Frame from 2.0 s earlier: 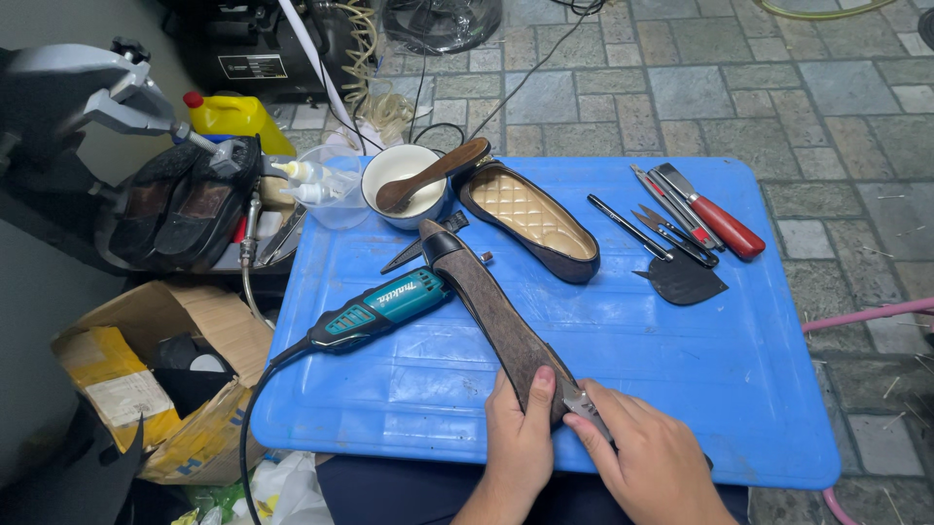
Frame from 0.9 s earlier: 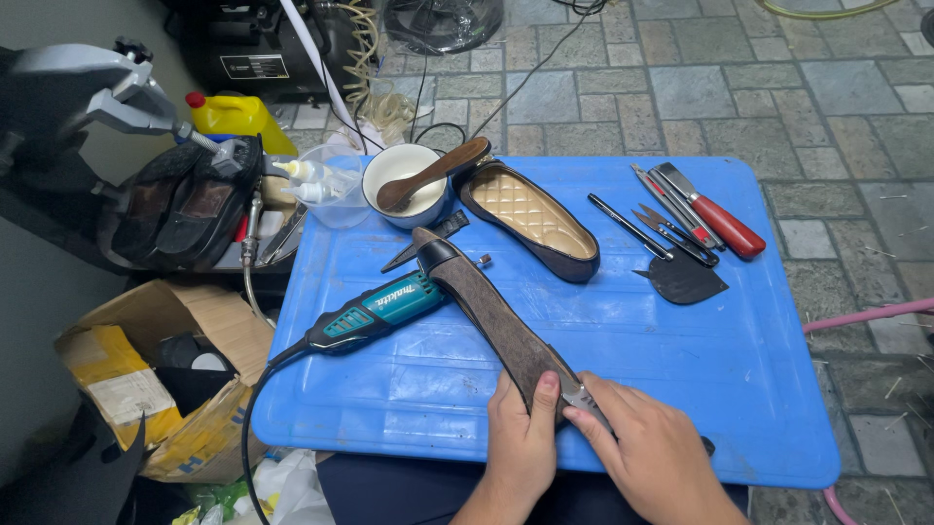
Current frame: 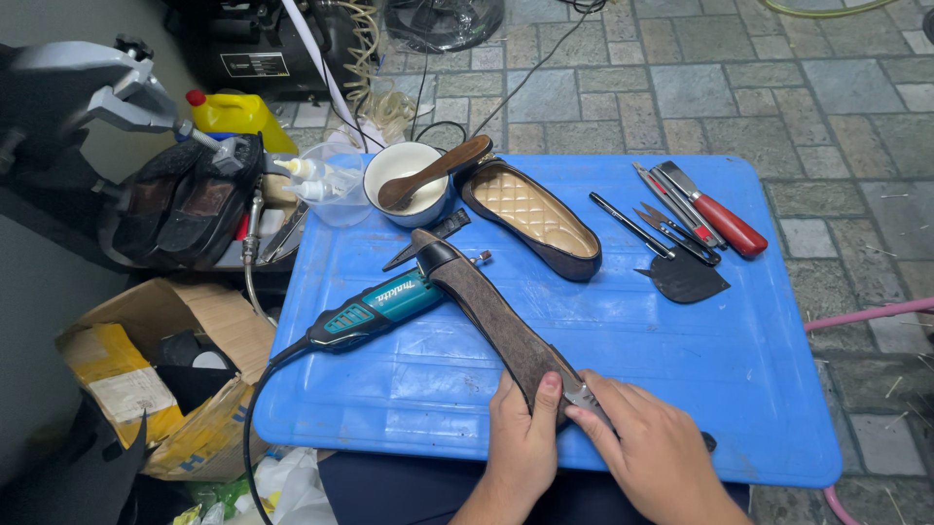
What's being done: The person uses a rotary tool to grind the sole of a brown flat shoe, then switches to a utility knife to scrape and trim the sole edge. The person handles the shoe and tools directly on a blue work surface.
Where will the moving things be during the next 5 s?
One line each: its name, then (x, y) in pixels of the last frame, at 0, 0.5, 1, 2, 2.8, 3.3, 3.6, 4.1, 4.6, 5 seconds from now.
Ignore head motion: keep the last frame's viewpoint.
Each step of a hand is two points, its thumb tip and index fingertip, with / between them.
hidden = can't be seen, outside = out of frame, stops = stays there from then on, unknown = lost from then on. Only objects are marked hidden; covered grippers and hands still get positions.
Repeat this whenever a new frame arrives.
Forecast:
black and silver utility knife: (614, 421) (610, 424) (616, 413) (620, 416) (616, 416) (620, 414) (621, 416) (620, 410) (628, 399) (637, 402)
left hand: (551, 374)/(565, 374) (551, 373)/(565, 375) (545, 373)/(566, 372) (552, 374)/(566, 372) (551, 374)/(564, 372) (548, 373)/(563, 371) (551, 372)/(566, 370) (554, 374)/(564, 372) (547, 375)/(555, 369) (543, 373)/(540, 348)
right hand: (578, 415)/(589, 375) (574, 413)/(587, 376) (582, 418)/(585, 373) (585, 414)/(587, 372) (579, 410)/(589, 366) (584, 418)/(587, 373) (582, 412)/(586, 367) (580, 411)/(582, 370) (592, 407)/(576, 377) (617, 380)/(588, 366)

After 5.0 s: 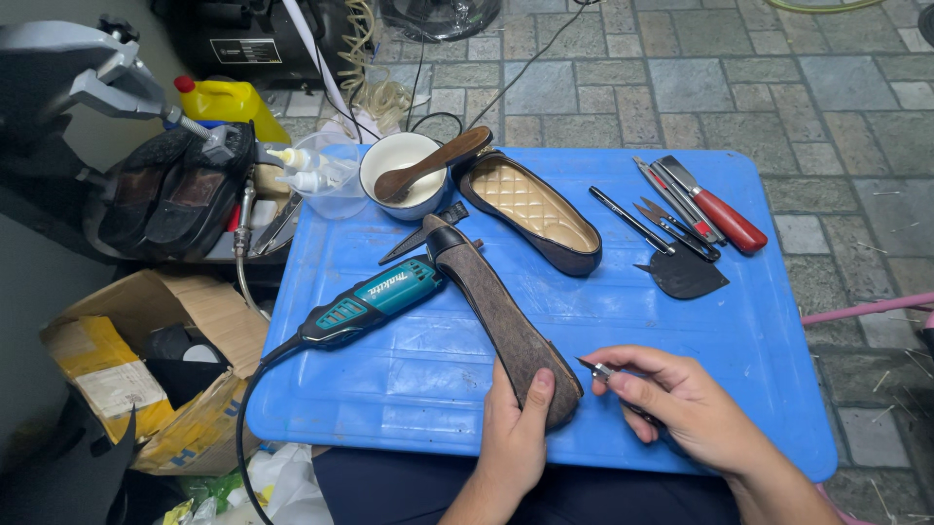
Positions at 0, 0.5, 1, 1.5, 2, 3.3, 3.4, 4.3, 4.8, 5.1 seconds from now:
brown flat shoe: (504, 321) (523, 337) (621, 365) (665, 303) (660, 309) (645, 313) (643, 315) (596, 336) (583, 341) (587, 353)
black and silver utility knife: (636, 401) (667, 419) (730, 448) (738, 453) (737, 459) (684, 436) (680, 431) (579, 376) (551, 374) (545, 383)
left hand: (543, 370)/(540, 345) (575, 413)/(577, 393) (627, 459)/(622, 419) (662, 373)/(652, 352) (691, 426)/(648, 358) (645, 429)/(619, 367) (647, 428)/(620, 367) (528, 351)/(494, 338) (521, 361)/(538, 318) (518, 364)/(534, 329)
right hand: (617, 378)/(588, 363) (631, 429)/(628, 382) (694, 451)/(698, 398) (699, 445)/(711, 397) (697, 449)/(705, 400) (649, 411)/(655, 411) (649, 409)/(652, 411) (573, 393)/(549, 365) (551, 395)/(523, 362) (551, 406)/(518, 367)

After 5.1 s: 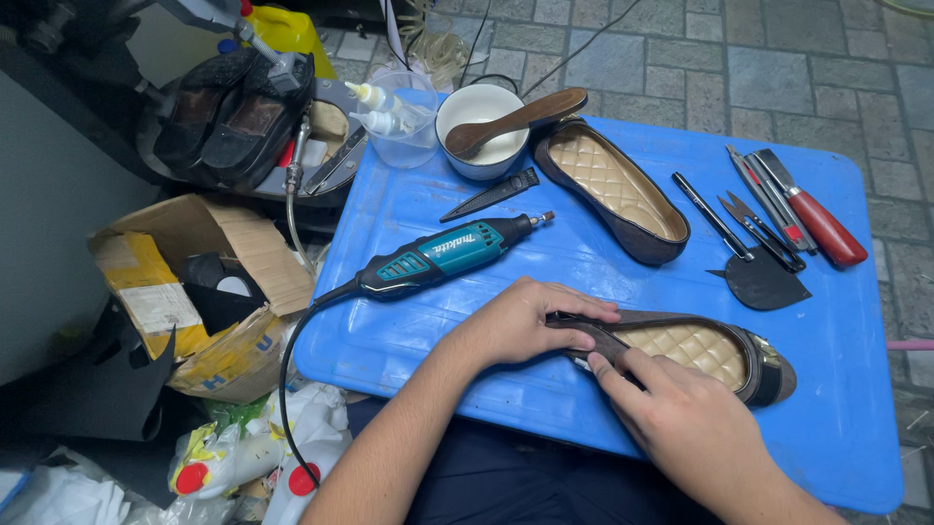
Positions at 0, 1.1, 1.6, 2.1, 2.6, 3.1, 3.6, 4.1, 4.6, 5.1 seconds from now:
brown flat shoe: (670, 353) (671, 358) (674, 317) (733, 388) (709, 412) (613, 366) (592, 379) (585, 379) (589, 380) (593, 380)
black and silver utility knife: (620, 376) (626, 384) (717, 427) (816, 502) (842, 482) (775, 408) (741, 443) (735, 436) (744, 437) (743, 437)
left hand: (588, 352)/(611, 318) (585, 348)/(611, 324) (621, 382)/(620, 327) (732, 459)/(782, 421) (751, 473)/(776, 429) (692, 424)/(669, 362) (671, 392)/(638, 346) (665, 399)/(633, 351) (673, 402)/(639, 355) (676, 402)/(645, 357)
right hand: (622, 402)/(592, 355) (626, 408)/(592, 358) (696, 434)/(695, 415) (819, 453)/(778, 447) (844, 440)/(809, 420) (740, 393)/(731, 359) (699, 436)/(704, 392) (686, 427)/(694, 385) (699, 429)/(698, 384) (700, 429)/(701, 392)

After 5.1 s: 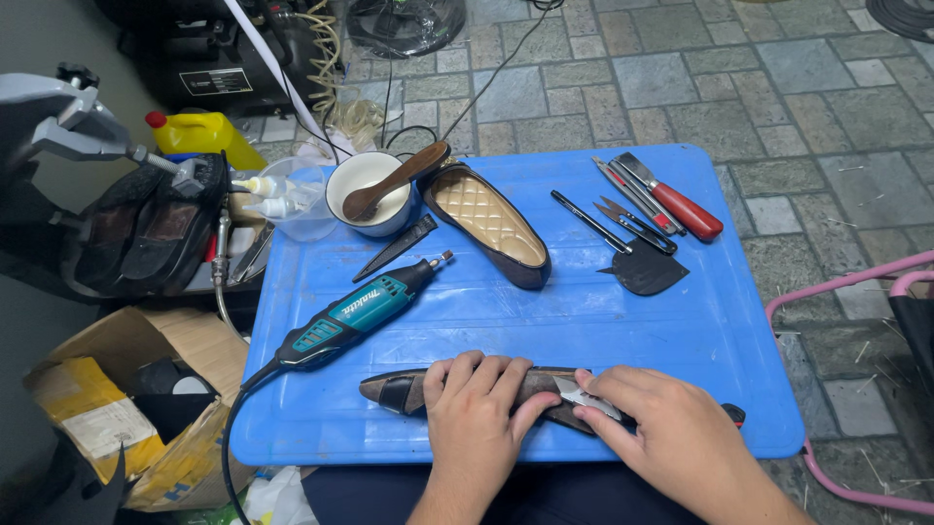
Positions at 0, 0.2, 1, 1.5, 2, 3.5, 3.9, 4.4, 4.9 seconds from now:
black and silver utility knife: (619, 413) (619, 415) (620, 422) (622, 425) (621, 428) (628, 431) (616, 414) (614, 414) (617, 425)
right hand: (581, 416)/(581, 381) (584, 418)/(586, 383) (582, 419)/(588, 384) (585, 422)/(590, 387) (584, 423)/(592, 390) (594, 425)/(600, 393) (576, 416)/(577, 377) (575, 411)/(578, 372) (580, 415)/(586, 380)

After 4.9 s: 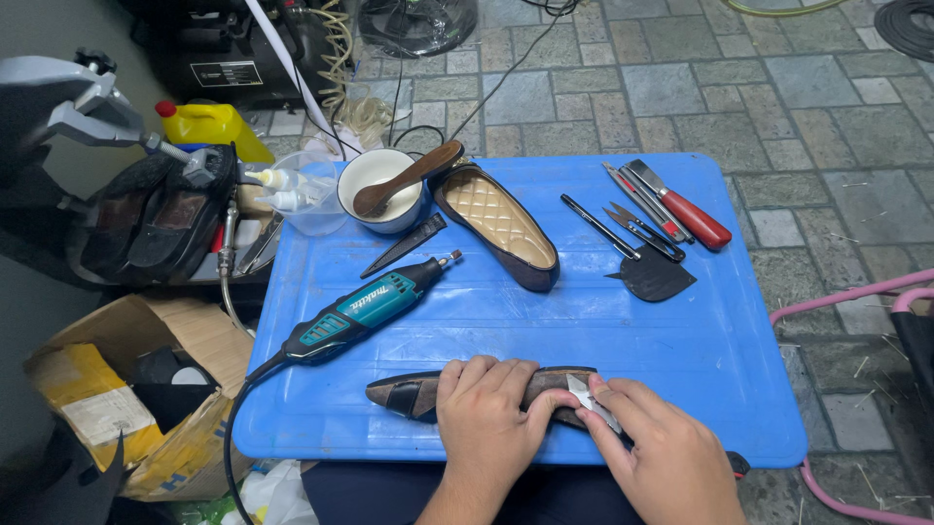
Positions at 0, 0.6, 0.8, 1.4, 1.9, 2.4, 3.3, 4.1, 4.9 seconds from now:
black and silver utility knife: (625, 430) (634, 428) (630, 427) (628, 415) (626, 419) (629, 434) (635, 444) (619, 450) (633, 457)
left hand: (571, 390)/(531, 367) (579, 409)/(532, 359) (573, 408)/(531, 358) (576, 407)/(532, 364) (572, 399)/(536, 366) (574, 399)/(537, 370) (586, 409)/(546, 373) (576, 405)/(542, 377) (581, 421)/(552, 367)
right hand: (588, 418)/(595, 384) (600, 426)/(600, 389) (600, 431)/(594, 389) (592, 422)/(583, 384) (587, 418)/(588, 381) (591, 422)/(600, 396) (592, 427)/(611, 410) (584, 437)/(613, 415) (590, 441)/(600, 455)

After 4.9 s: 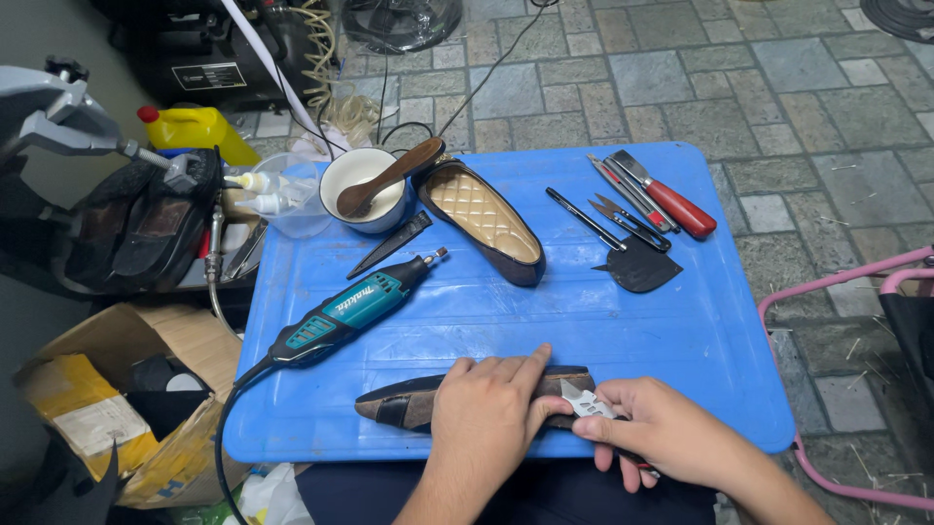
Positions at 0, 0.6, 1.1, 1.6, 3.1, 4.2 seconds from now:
black and silver utility knife: (622, 439) (625, 451) (623, 449) (628, 453) (633, 378) (627, 417)
left hand: (568, 405)/(540, 353) (567, 399)/(538, 368) (563, 384)/(542, 361) (577, 390)/(541, 363) (570, 394)/(535, 367) (576, 393)/(534, 374)
right hand: (580, 425)/(590, 439) (588, 417)/(579, 428) (588, 408)/(567, 407) (596, 411)/(576, 411) (589, 396)/(572, 346) (590, 405)/(605, 373)

